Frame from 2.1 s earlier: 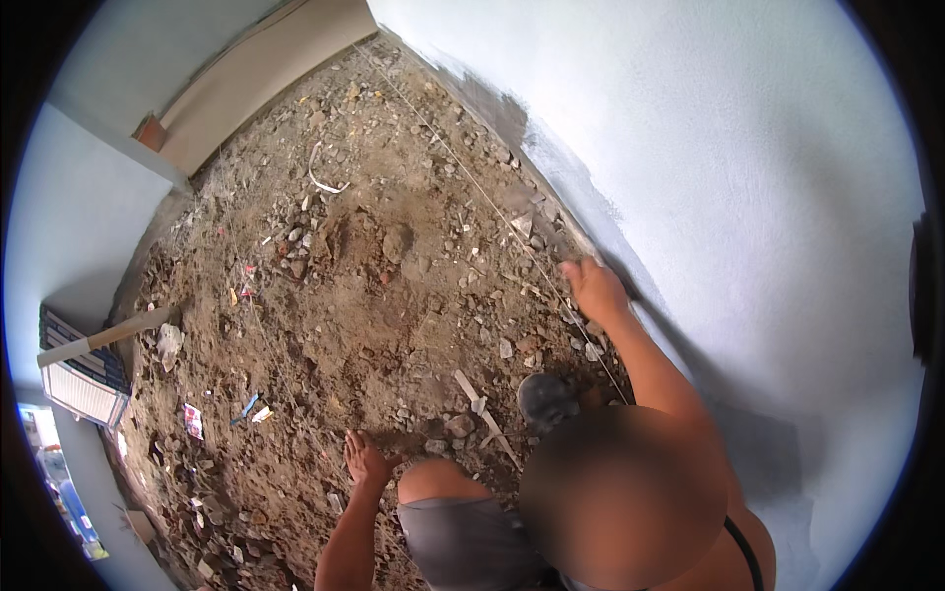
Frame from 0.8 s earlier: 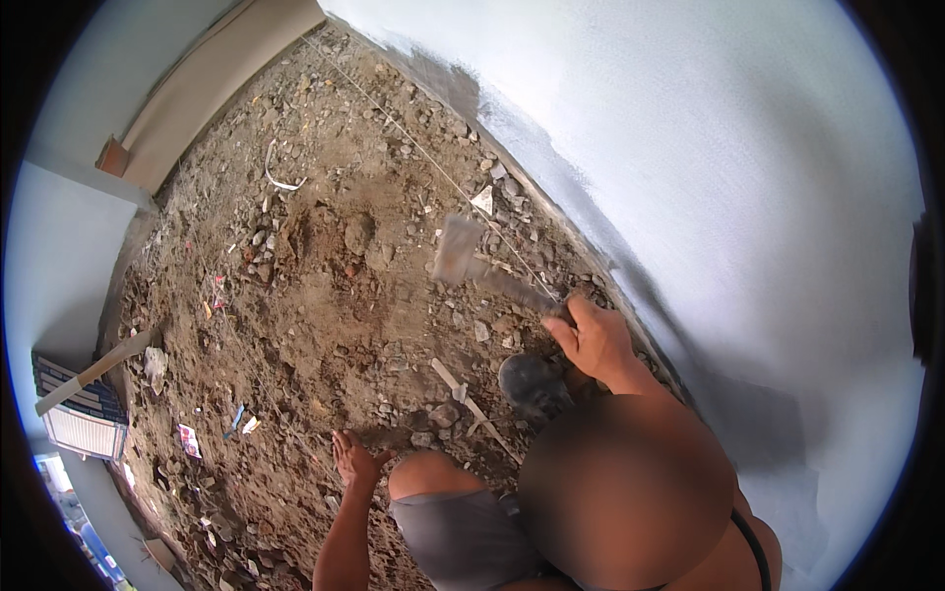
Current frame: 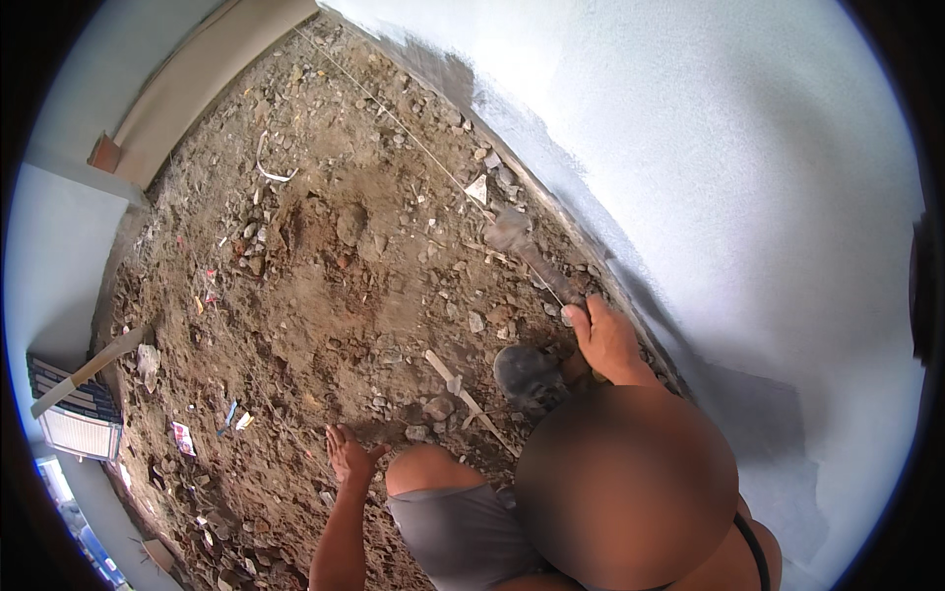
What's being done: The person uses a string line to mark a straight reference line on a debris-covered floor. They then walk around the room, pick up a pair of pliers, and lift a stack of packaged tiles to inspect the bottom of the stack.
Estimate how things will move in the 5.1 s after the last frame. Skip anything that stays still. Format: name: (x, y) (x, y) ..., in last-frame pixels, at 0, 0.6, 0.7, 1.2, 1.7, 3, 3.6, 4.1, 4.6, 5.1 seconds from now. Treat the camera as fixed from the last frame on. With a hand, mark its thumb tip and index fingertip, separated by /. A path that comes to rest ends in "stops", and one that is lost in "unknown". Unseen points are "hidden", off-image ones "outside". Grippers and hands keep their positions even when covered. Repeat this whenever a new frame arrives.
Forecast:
short-handled hammer: (533, 260) (520, 338) (599, 270) (595, 282) (574, 280) (604, 314) (557, 259) (499, 156) (489, 143) (504, 159)
right hand: (573, 309)/(596, 314) (579, 349)/(607, 345) (616, 313)/(636, 323) (617, 324)/(635, 333) (601, 331)/(619, 340) (629, 365)/(647, 376) (588, 314)/(604, 317) (502, 161)/(523, 177) (490, 153)/(511, 158) (518, 176)/(536, 184)

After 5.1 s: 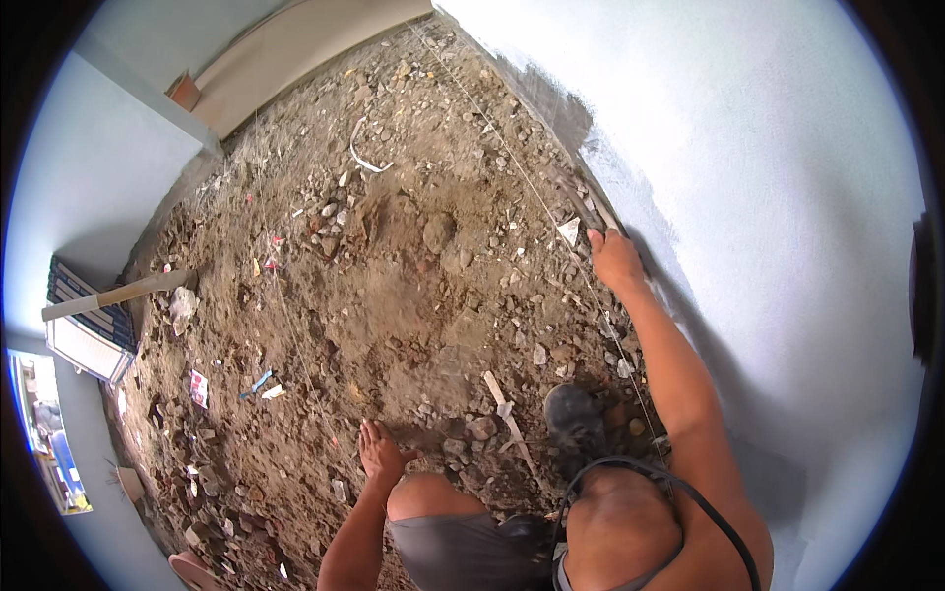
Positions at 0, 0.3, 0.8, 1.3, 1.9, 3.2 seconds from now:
short-handled hammer: (585, 210) (574, 219) (560, 169) (542, 169) (698, 479) (426, 42)
left hand: (418, 453)/(372, 419) (411, 459)/(365, 425) (416, 457)/(370, 423) (414, 461)/(377, 430) outside (308, 98)/(315, 135)
right hand: (595, 230)/(608, 239) (578, 242)/(595, 253) (575, 199)/(587, 208) (560, 218)/(572, 240) (722, 514)/(733, 521) (425, 44)/(443, 58)

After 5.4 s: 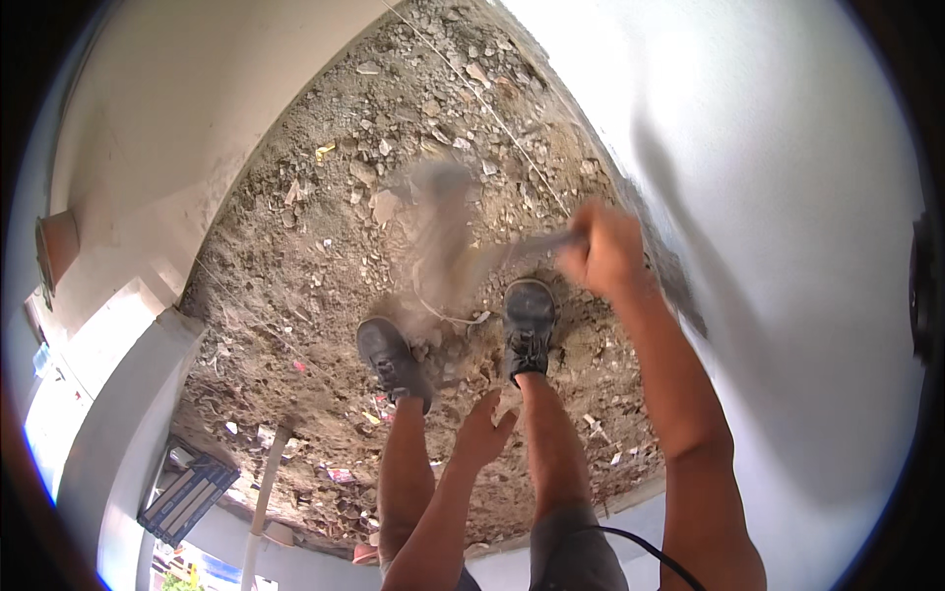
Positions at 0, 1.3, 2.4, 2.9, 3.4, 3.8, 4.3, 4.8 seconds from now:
short-handled hammer: (484, 254) (497, 154) (522, 158) (580, 143) (583, 142) (472, 207) (561, 190) (537, 82)
right hand: (559, 215)/(579, 226) (550, 231)/(572, 242) (561, 200)/(584, 208) (581, 189)/(598, 213) (580, 185)/(591, 210) (557, 223)/(579, 222) (599, 242)/(617, 256) (574, 144)/(593, 167)

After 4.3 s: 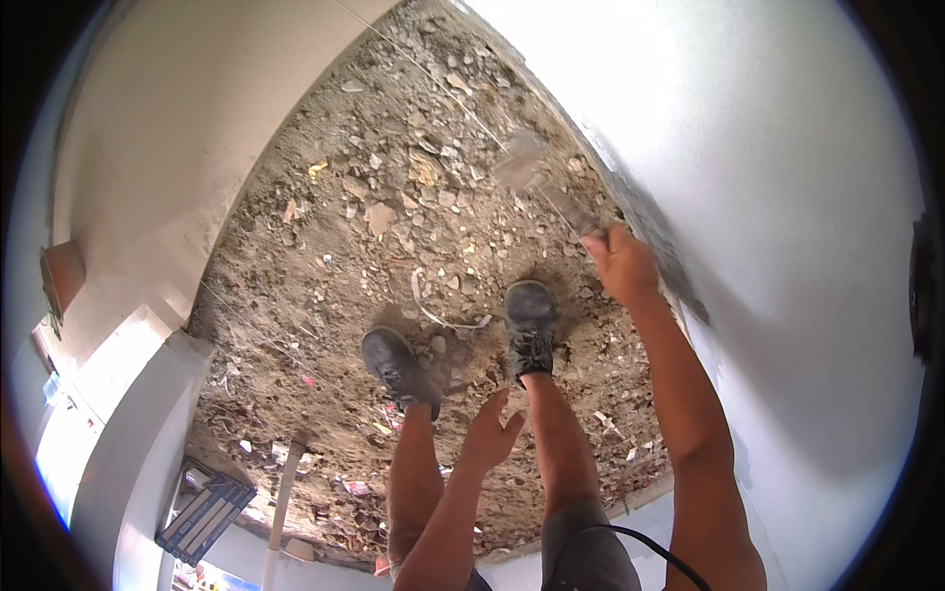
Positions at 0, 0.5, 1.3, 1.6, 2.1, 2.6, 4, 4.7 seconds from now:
short-handled hammer: (548, 189) (513, 85) (471, 211) (426, 223) (426, 223) (426, 223) (435, 221) (590, 199)
left hand: (523, 414)/(504, 390) (527, 417)/(508, 394) (532, 409)/(513, 387) (534, 412)/(515, 390) (550, 408)/(533, 392) (557, 399)/(541, 384) (543, 410)/(526, 389) (530, 414)/(512, 394)
right hand: (590, 237)/(610, 250) (555, 142)/(577, 163) (514, 257)/(538, 269) (502, 141)/(514, 157) (515, 85)/(518, 83) (497, 198)/(490, 181) (501, 233)/(498, 209) (607, 238)/(629, 248)

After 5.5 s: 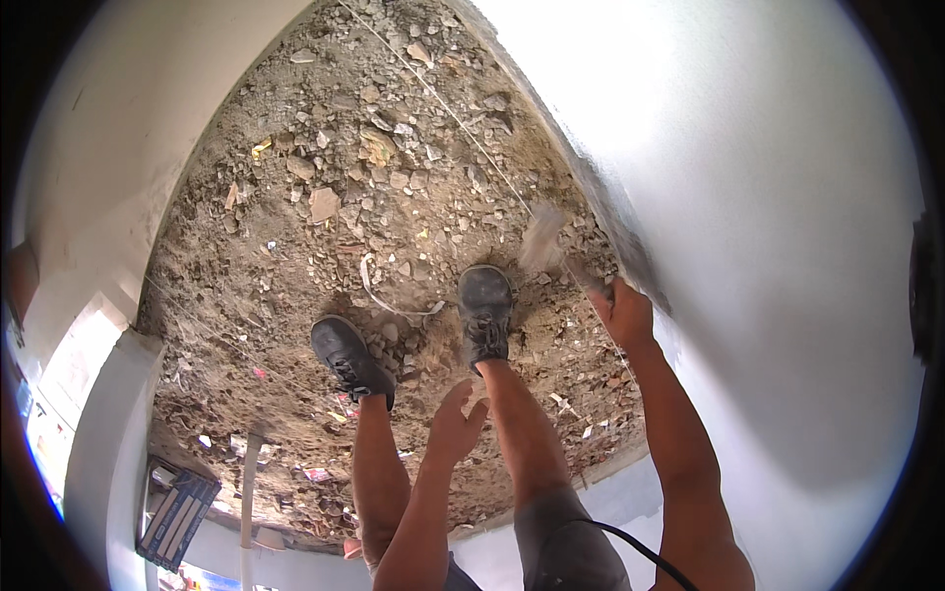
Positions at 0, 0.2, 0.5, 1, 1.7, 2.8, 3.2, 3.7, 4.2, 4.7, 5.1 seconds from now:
short-handled hammer: (564, 257) (591, 232) (601, 255) (609, 262) (575, 263) (586, 302) (588, 326) (620, 315) (587, 290) (315, 269) (282, 279)
left hand: (483, 404)/(465, 383) (482, 401)/(463, 380) (479, 404)/(460, 384) (477, 405)/(459, 384) (483, 408)/(464, 387) (476, 408)/(457, 385) (481, 410)/(463, 389) (491, 403)/(467, 380) (486, 381)/(468, 358) (478, 377)/(461, 354) (469, 380)/(449, 356)
right hand: (598, 288)/(614, 297) (594, 284)/(607, 299) (599, 305)/(616, 310) (603, 308)/(616, 317) (589, 307)/(598, 319) (612, 333)/(623, 342) (612, 356)/(627, 361) (634, 334)/(639, 341) (608, 334)/(616, 335) (405, 288)/(377, 261) (323, 269)/(313, 249)

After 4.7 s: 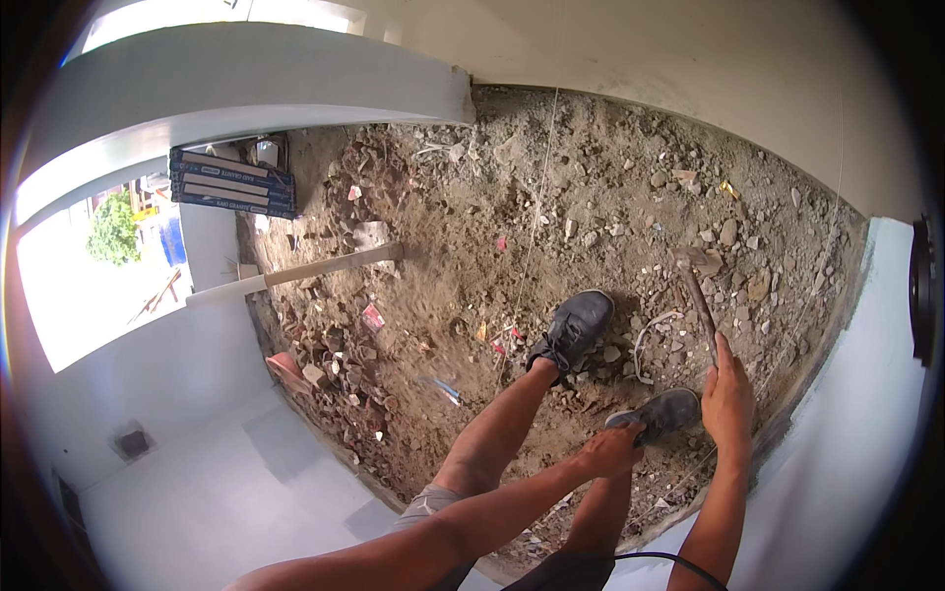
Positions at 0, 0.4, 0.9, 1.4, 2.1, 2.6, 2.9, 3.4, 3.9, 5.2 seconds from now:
short-handled hammer: (700, 300) (681, 273) (664, 255) (667, 256) (664, 241) (662, 246) (666, 243) (664, 245) (672, 242) (674, 251)
left hand: (637, 450)/(639, 424) (640, 447)/(638, 418) (582, 422)/(582, 398) (501, 448)/(490, 405) (540, 254)/(535, 253) (510, 248)/(510, 251) (528, 270)/(520, 262) (525, 284)/(527, 286) (524, 417)/(519, 378) (513, 441)/(489, 408)
right hand: (714, 375)/(720, 344) (710, 311)/(711, 291) (686, 283)/(693, 271) (679, 286)/(687, 277) (676, 273)/(680, 271) (674, 273)/(680, 272) (672, 273)/(678, 271) (669, 277)/(673, 278) (663, 273)/(665, 276) (664, 287)/(674, 287)

